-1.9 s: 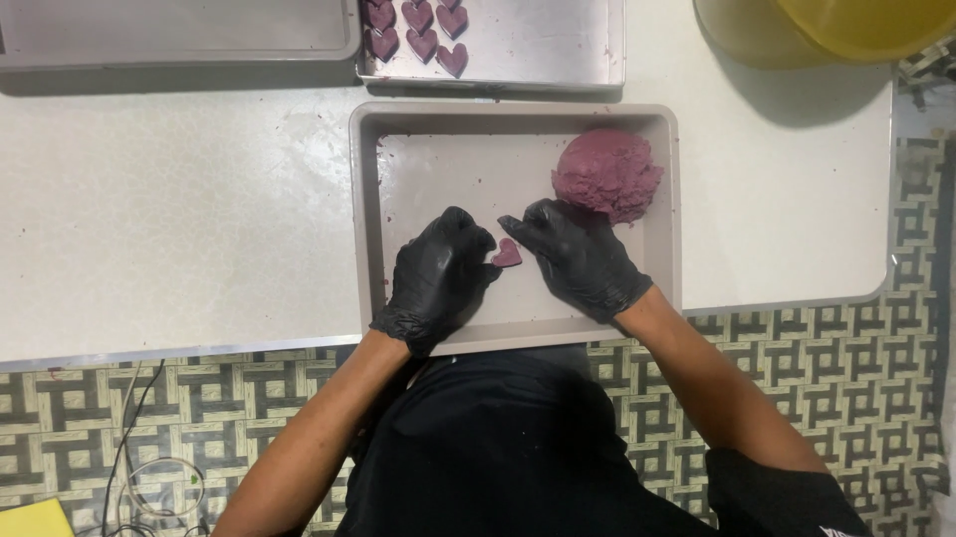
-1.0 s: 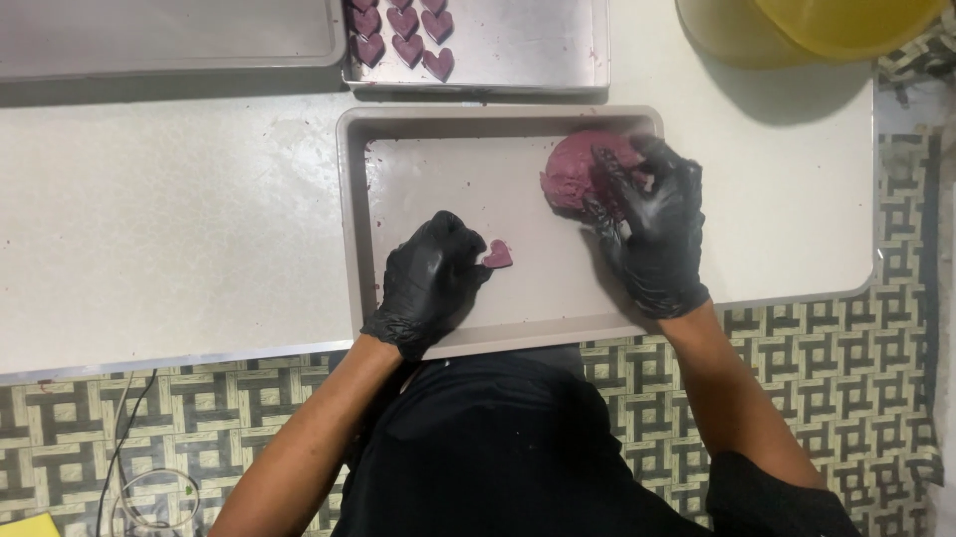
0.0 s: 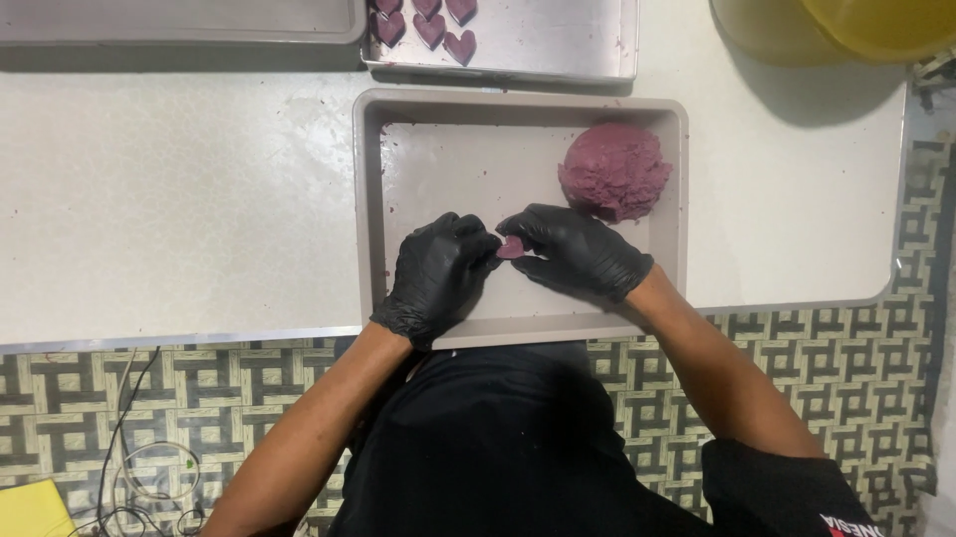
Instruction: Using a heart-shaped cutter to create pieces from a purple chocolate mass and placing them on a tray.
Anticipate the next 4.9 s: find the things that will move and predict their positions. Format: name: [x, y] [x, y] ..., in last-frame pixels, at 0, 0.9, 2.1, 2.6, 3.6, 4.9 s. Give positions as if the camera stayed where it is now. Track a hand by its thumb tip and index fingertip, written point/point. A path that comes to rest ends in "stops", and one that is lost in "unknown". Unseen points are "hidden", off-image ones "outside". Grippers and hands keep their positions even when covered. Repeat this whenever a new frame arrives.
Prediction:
heart-shaped metal cutter: [508, 248] [509, 247] [478, 188] [479, 190] [452, 176] [459, 182]
purple chocolate heart piece: [511, 248] [512, 249] [510, 249] [509, 259] [507, 161] outside
left hand: [490, 259]/[488, 261] [499, 257]/[503, 248] [467, 189]/[471, 189] [463, 193]/[467, 191] [447, 182]/[454, 182] [445, 197]/[452, 194]
right hand: [507, 259]/[497, 245] [518, 260]/[503, 239] [502, 261]/[509, 222] [500, 263]/[502, 217] [496, 168]/[497, 138] outside

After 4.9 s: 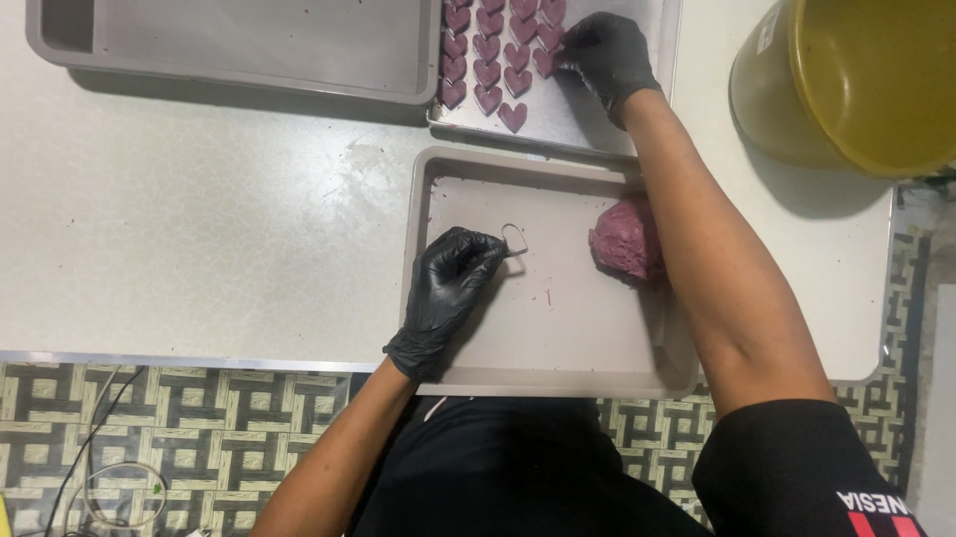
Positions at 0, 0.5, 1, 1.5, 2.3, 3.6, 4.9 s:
heart-shaped metal cutter: [512, 239] [524, 250] [538, 256] [536, 258] [532, 250] [535, 278] [516, 260]
purple chocolate heart piece: hidden hidden hidden hidden hidden [572, 287] [560, 317]
left hand: [498, 251]/[504, 248] [520, 258]/[516, 262] [531, 267]/[521, 278] [536, 266]/[521, 277] [528, 259]/[515, 268] [522, 281]/[521, 282] [510, 277]/[507, 271]
right hand: [559, 67]/[563, 50] [632, 176]/[644, 158] [612, 280]/[645, 231] [619, 267]/[644, 241] [619, 260]/[647, 251] [592, 273]/[574, 267] [570, 346]/[562, 322]

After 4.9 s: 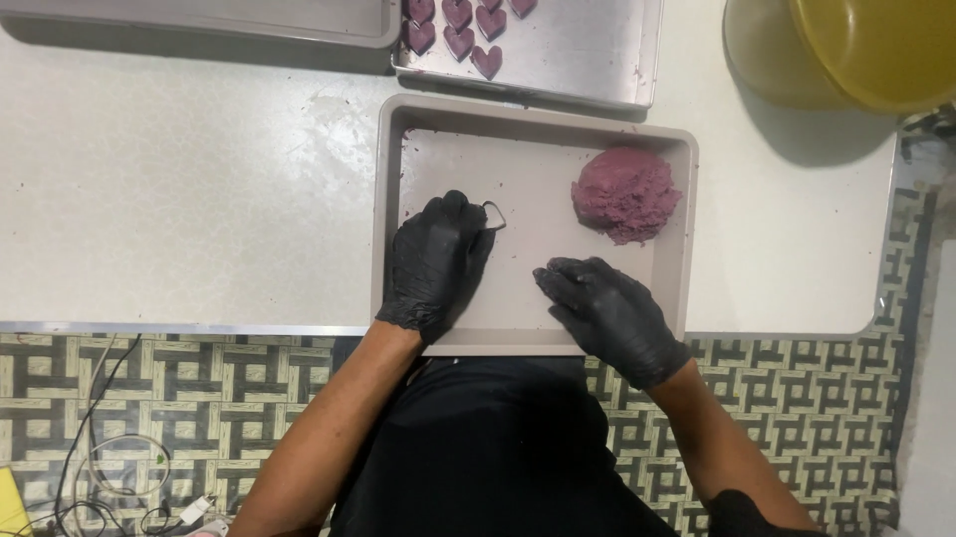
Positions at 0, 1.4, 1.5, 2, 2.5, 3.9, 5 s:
heart-shaped metal cutter: [491, 216] [509, 231] [512, 237] [523, 245] stops
purple chocolate heart piece: [541, 276] [547, 295] [555, 276] [544, 241] [523, 242] stops
left hand: [485, 235]/[483, 229] [496, 245]/[492, 246] [501, 243]/[495, 254] [505, 261]/[501, 264] [505, 260]/[499, 264] stops
right hand: [551, 306]/[543, 281] [549, 303]/[544, 288] [540, 286]/[537, 263] [533, 238]/[529, 216] [515, 241]/[511, 225] [530, 266]/[534, 227] [519, 262]/[531, 222]

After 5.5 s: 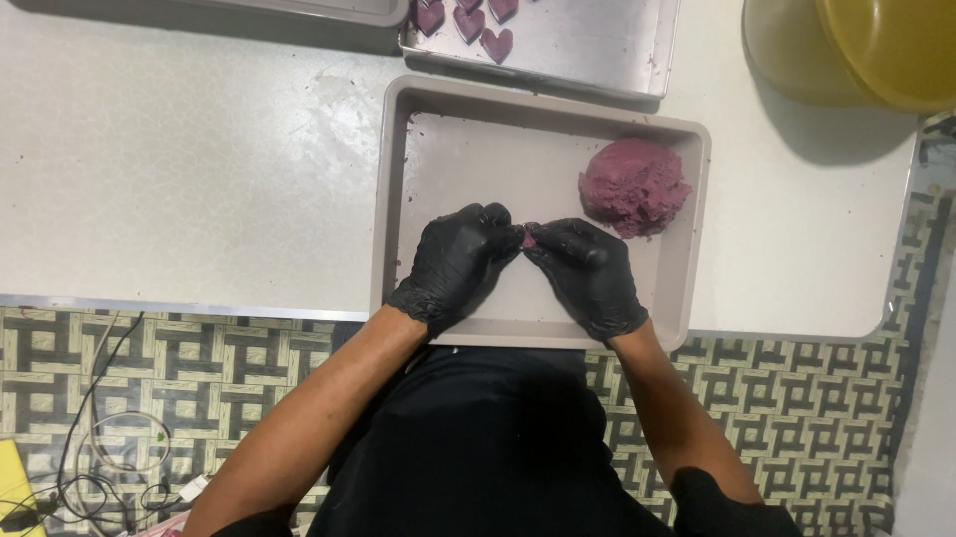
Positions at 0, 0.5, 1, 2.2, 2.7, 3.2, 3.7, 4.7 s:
left hand: [514, 243]/[504, 261] [511, 248]/[509, 257] [517, 255]/[517, 234] [512, 253]/[522, 242] [515, 261]/[513, 261] [518, 250]/[522, 243] [517, 257]/[515, 255] [520, 248]/[516, 249]
right hand: [526, 248]/[526, 230] [529, 248]/[528, 238] [529, 255]/[531, 233] [517, 254]/[516, 242] [526, 242]/[527, 231] [527, 263]/[527, 225] [536, 238]/[528, 221] [533, 221]/[536, 221]

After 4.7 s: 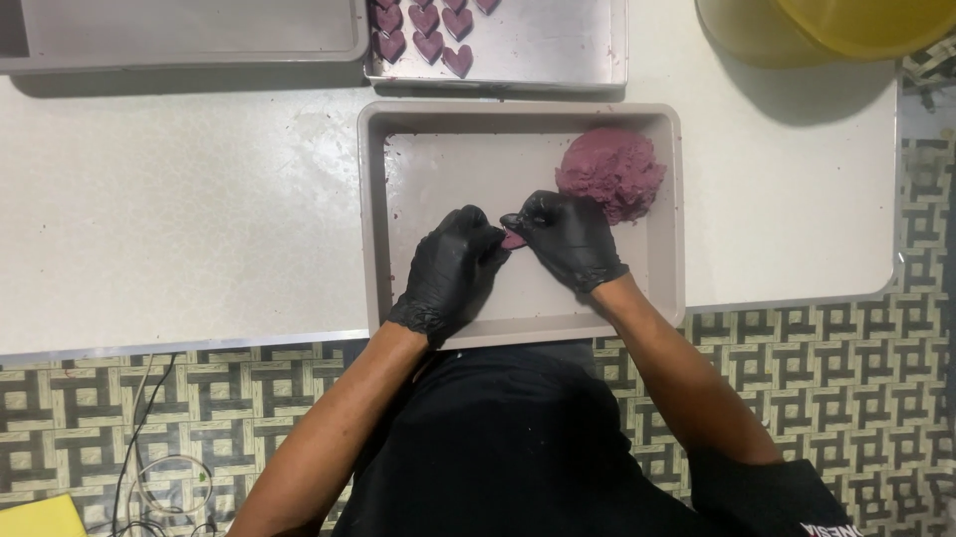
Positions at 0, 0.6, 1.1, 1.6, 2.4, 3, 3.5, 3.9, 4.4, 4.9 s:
left hand: [503, 249]/[500, 251] [515, 247]/[515, 253] [498, 245]/[500, 242] [496, 246]/[494, 246] [496, 246]/[493, 246] [495, 248]/[496, 247] [498, 248]/[499, 250] [496, 251]/[497, 247] [490, 255]/[484, 237] [492, 255]/[492, 252]
right hand: [513, 222]/[517, 221] [649, 189]/[661, 179] [568, 193]/[584, 193] [518, 244]/[518, 230] [501, 240]/[502, 229] [498, 241]/[501, 229] [502, 247]/[510, 232] [506, 231]/[508, 230] [512, 223]/[506, 224] [502, 241]/[502, 228]

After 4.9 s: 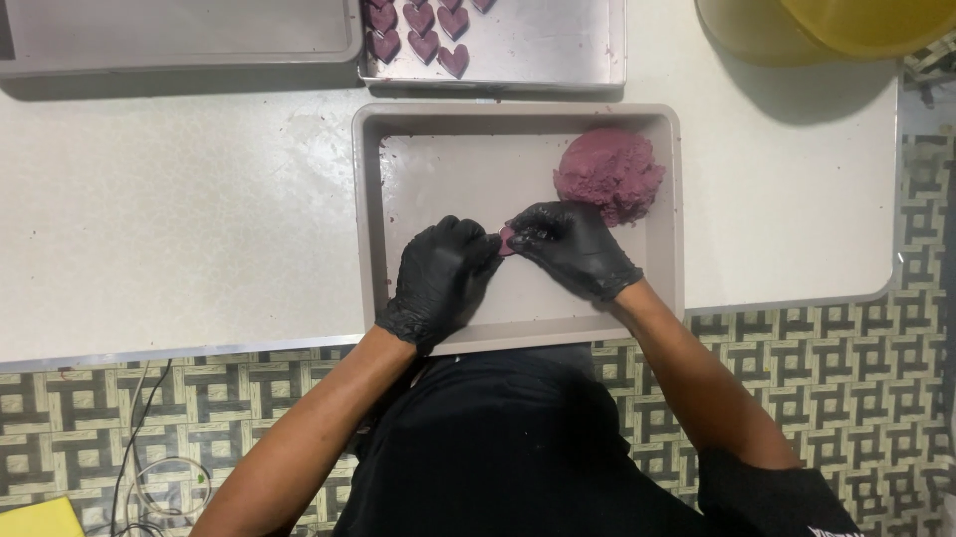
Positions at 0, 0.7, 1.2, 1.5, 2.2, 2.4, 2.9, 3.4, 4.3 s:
left hand: [490, 258]/[490, 255] [491, 260]/[487, 239] [490, 253]/[488, 251] [487, 250]/[489, 250] [470, 233]/[472, 222] [468, 233]/[472, 224] [473, 230]/[475, 222] [476, 234]/[481, 228] [488, 263]/[486, 246]
right hand: [500, 244]/[500, 231] [497, 242]/[497, 232] [495, 228]/[490, 226] [499, 226]/[500, 232] [491, 248]/[504, 228] [491, 252]/[501, 232] [499, 248]/[494, 229] [500, 270]/[506, 229] [523, 228]/[514, 226]

